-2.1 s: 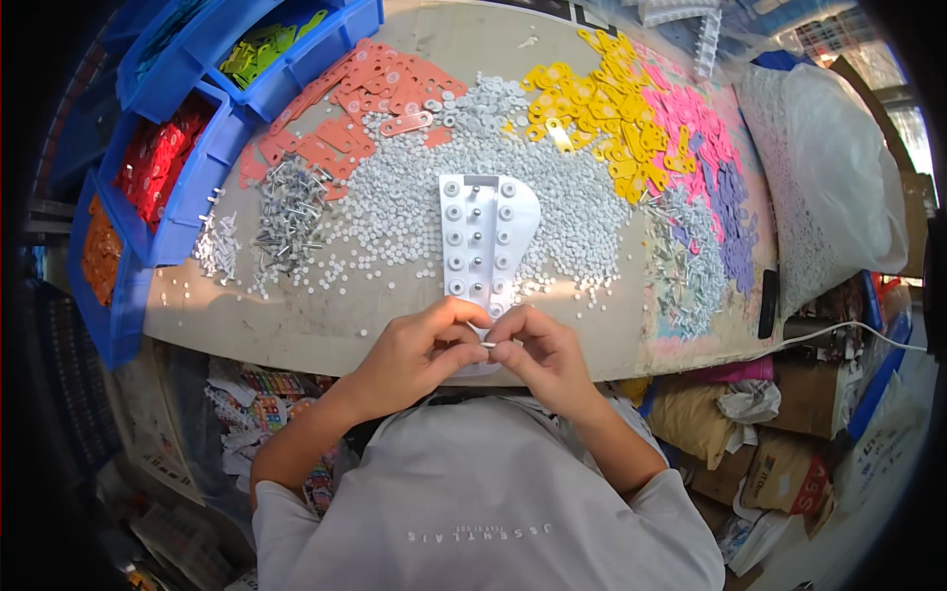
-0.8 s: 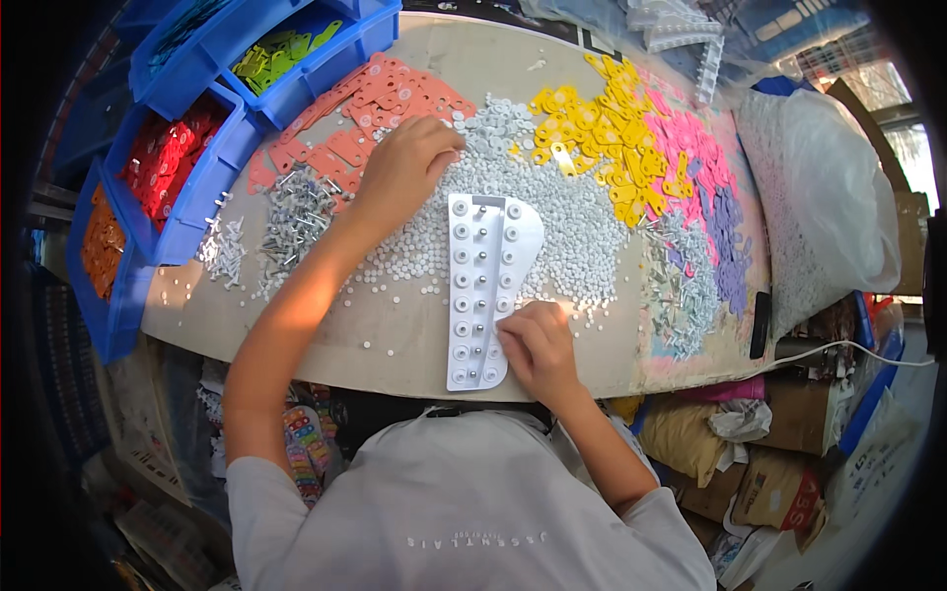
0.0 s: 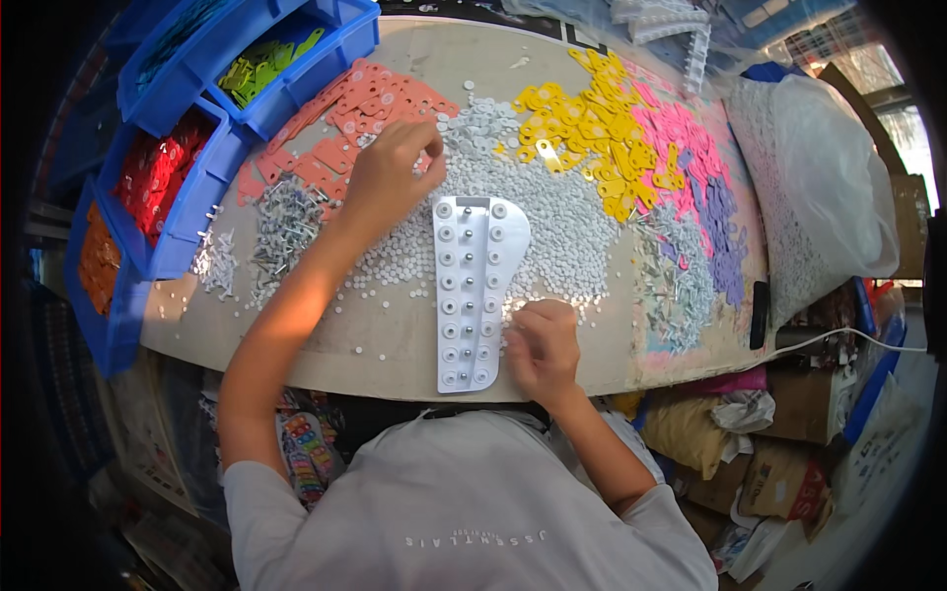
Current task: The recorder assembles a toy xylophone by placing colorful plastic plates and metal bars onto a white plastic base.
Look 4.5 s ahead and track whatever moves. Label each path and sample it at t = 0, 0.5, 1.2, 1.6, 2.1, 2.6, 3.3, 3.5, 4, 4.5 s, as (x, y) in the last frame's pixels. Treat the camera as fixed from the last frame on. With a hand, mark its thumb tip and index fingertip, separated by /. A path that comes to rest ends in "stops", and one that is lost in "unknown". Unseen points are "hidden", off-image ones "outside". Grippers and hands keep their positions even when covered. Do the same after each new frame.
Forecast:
small white washer: hidden (477, 371) (421, 345) (455, 357) (460, 355) hidden hidden hidden hidden hidden
left hand: (442, 167)/(436, 159) (466, 379)/(465, 374) (412, 351)/(419, 342) (443, 368)/(445, 359) (455, 363)/(451, 353) (400, 278)/(392, 255) (398, 171)/(400, 152) (396, 167)/(396, 149) (396, 166)/(399, 153) (422, 186)/(414, 167)
right hand: (509, 333)/(515, 317) (483, 374)/(480, 364) (483, 349)/(481, 334) (485, 352)/(484, 343) (492, 359)/(493, 351) (502, 320)/(502, 305) (480, 88)/(484, 84) (458, 100)/(458, 96) (440, 131)/(434, 125) (439, 169)/(436, 162)

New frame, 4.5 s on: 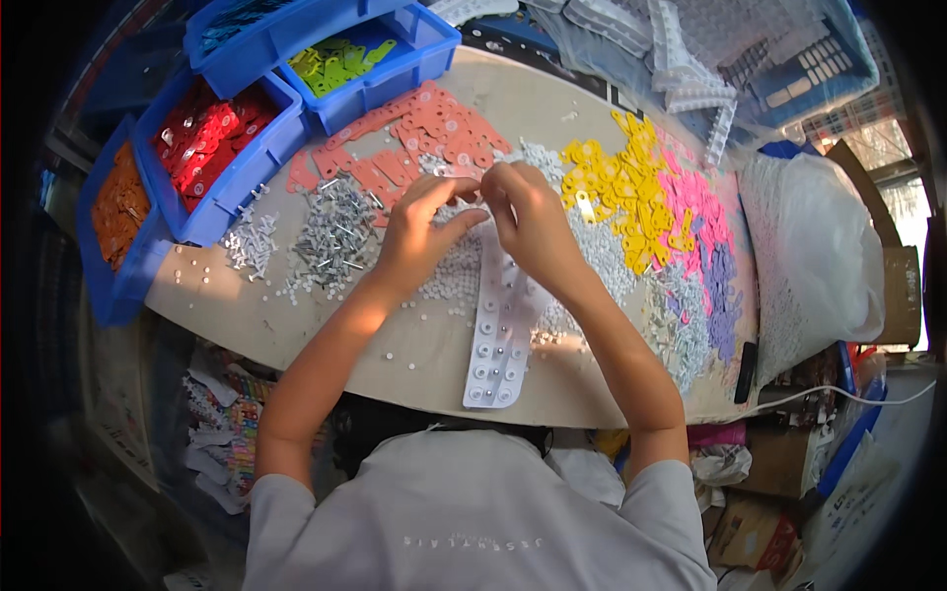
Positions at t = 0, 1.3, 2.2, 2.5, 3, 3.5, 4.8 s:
left hand: (478, 211)/(474, 193) (475, 387)/(484, 372) (478, 386)/(477, 372) (477, 383)/(476, 373) (474, 268)/(470, 258) (493, 177)/(498, 172) (473, 389)/(478, 386)
right hand: (495, 200)/(495, 193) (510, 382)/(515, 371) (508, 386)/(510, 372) (514, 391)/(508, 373) (583, 297)/(581, 284) (559, 189)/(560, 184) (507, 398)/(511, 392)

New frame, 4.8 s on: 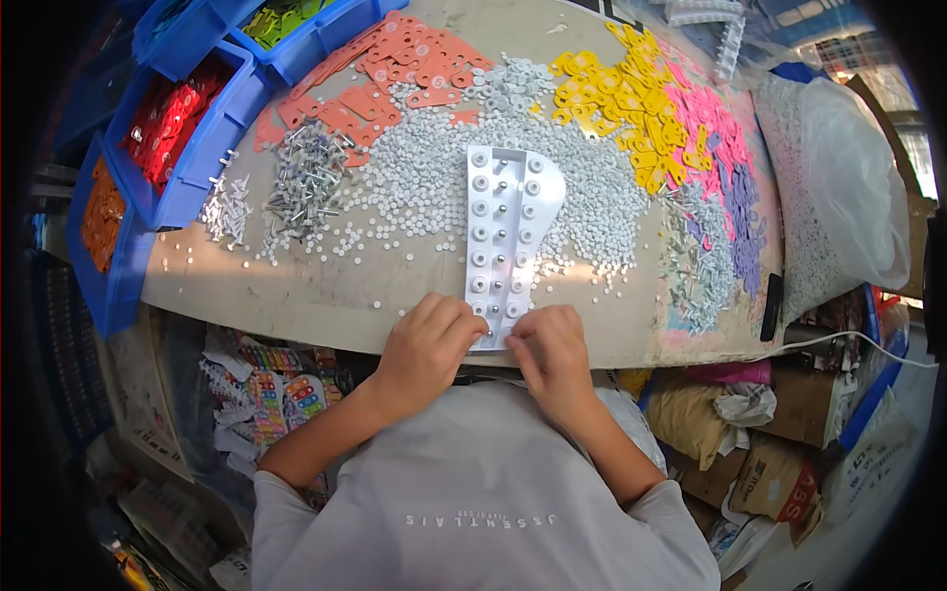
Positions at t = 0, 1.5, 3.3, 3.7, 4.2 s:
left hand: (473, 334)/(478, 330) (466, 96)/(465, 87) (173, 176)/(166, 162) (141, 258)/(138, 254) (134, 245)/(137, 246)
right hand: (512, 341)/(516, 334) (565, 115)/(566, 104) (477, 94)/(478, 87) (208, 141)/(207, 128) (195, 163)/(198, 144)

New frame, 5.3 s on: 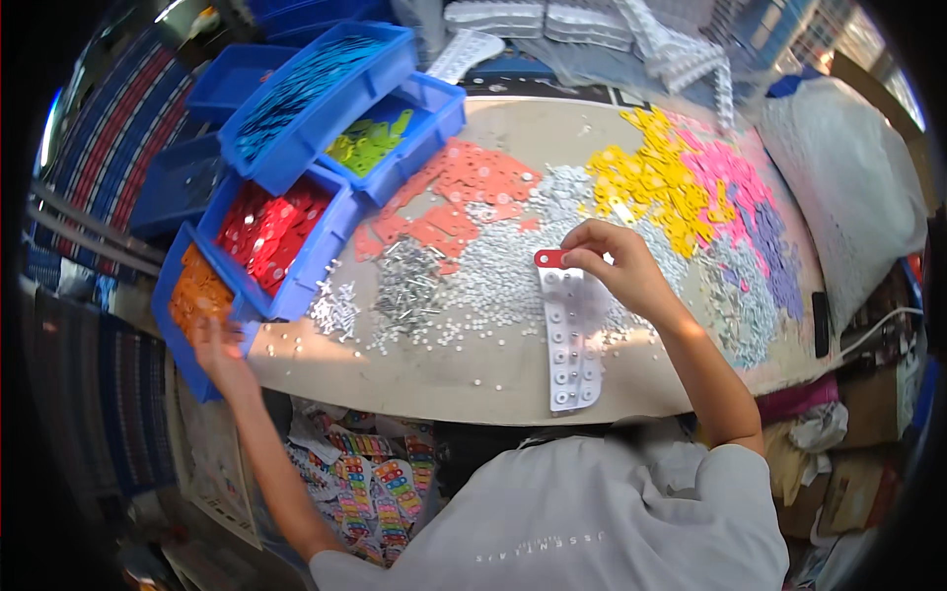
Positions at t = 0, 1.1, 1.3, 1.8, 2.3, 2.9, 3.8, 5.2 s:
red xylophone bar: (558, 259) (561, 280) (561, 281) (569, 280) stops
blue xylophone bar: hidden hidden hidden hidden hidden hidden (277, 111) (520, 303)
green xylophone bar: hidden hidden hidden hidden hidden hidden (382, 120) (581, 315)
left hand: (208, 316)/(210, 308) (546, 260)/(538, 256) (546, 261)/(539, 255) (459, 146)/(445, 114) (291, 136)/(288, 135) (304, 148)/(308, 147) (268, 102)/(271, 111) (500, 303)/(508, 296)
right hand: (566, 257)/(570, 253) (560, 277)/(589, 231) (562, 277)/(591, 229) (575, 268)/(600, 228) (522, 212)/(526, 195) (378, 176)/(395, 147) (375, 113)/(373, 112) (589, 316)/(591, 309)

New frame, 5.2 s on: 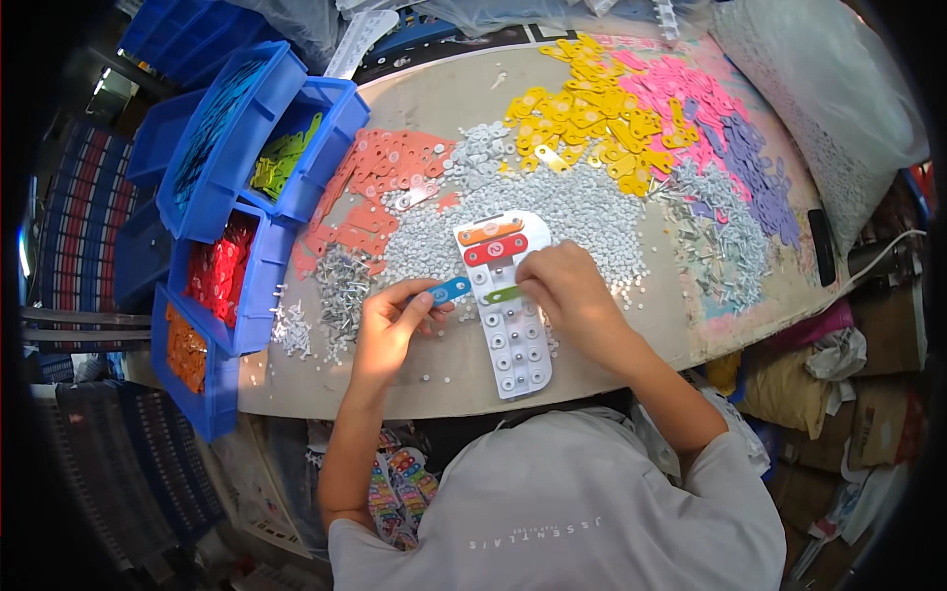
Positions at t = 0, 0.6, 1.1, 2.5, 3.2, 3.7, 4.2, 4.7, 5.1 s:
blue xylophone bar: (442, 293) (486, 276) (504, 271) stops
salmon xylophone bar: hidden hidden hidden (387, 213) (460, 299) (509, 313) stops
yellow xylophone bar: hidden hidden hidden (561, 150) (575, 285) (595, 273) (598, 291) (512, 339) (515, 336)
left hand: (428, 295)/(439, 283) (467, 276)/(461, 275) (497, 270)/(488, 264) (385, 202)/(396, 208) (454, 306)/(453, 311) (499, 315)/(498, 311) (510, 312)/(498, 303) (488, 333)/(467, 309) (497, 344)/(473, 314)
right hand: (527, 289)/(527, 280) (514, 288)/(527, 245) (512, 291)/(531, 242) (562, 170)/(570, 164) (590, 289)/(590, 274) (605, 276)/(597, 277) (599, 281)/(604, 288) (530, 336)/(530, 324) (528, 334)/(544, 318)

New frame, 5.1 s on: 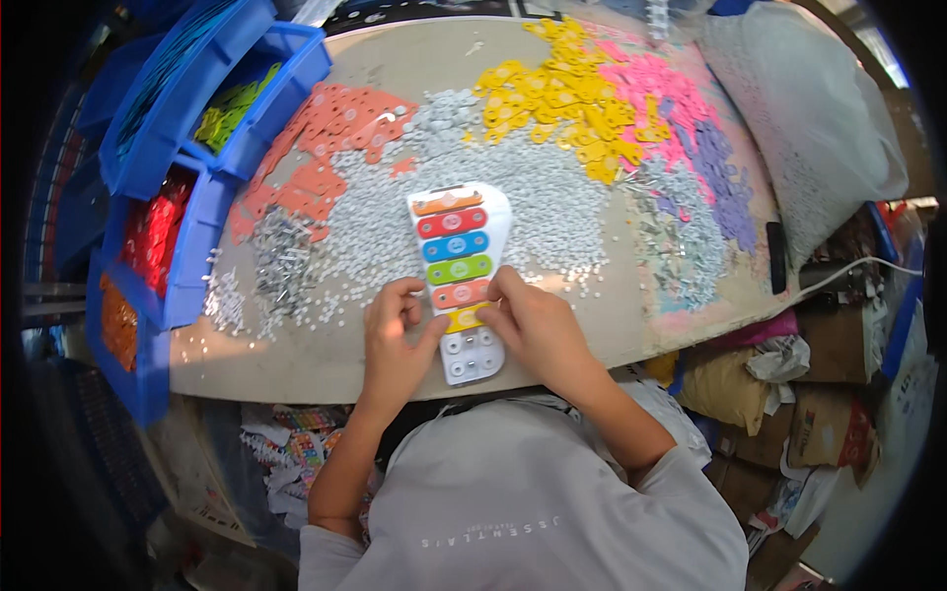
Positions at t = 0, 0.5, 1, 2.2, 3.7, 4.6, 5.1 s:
pink xylophone bar: hidden hidden (633, 131) (468, 339) (473, 341) (475, 339) (464, 329)
left hand: (444, 324)/(421, 290) (402, 317)/(389, 303) (400, 309)/(397, 301) (445, 345)/(423, 303) (449, 344)/(437, 320) (454, 354)/(445, 342) (459, 340)/(455, 333)
right hand: (480, 315)/(498, 300) (637, 143)/(636, 139) (630, 131)/(641, 140) (492, 339)/(506, 326) (497, 337)/(511, 336) (522, 309)/(533, 314) (591, 236)/(599, 243)

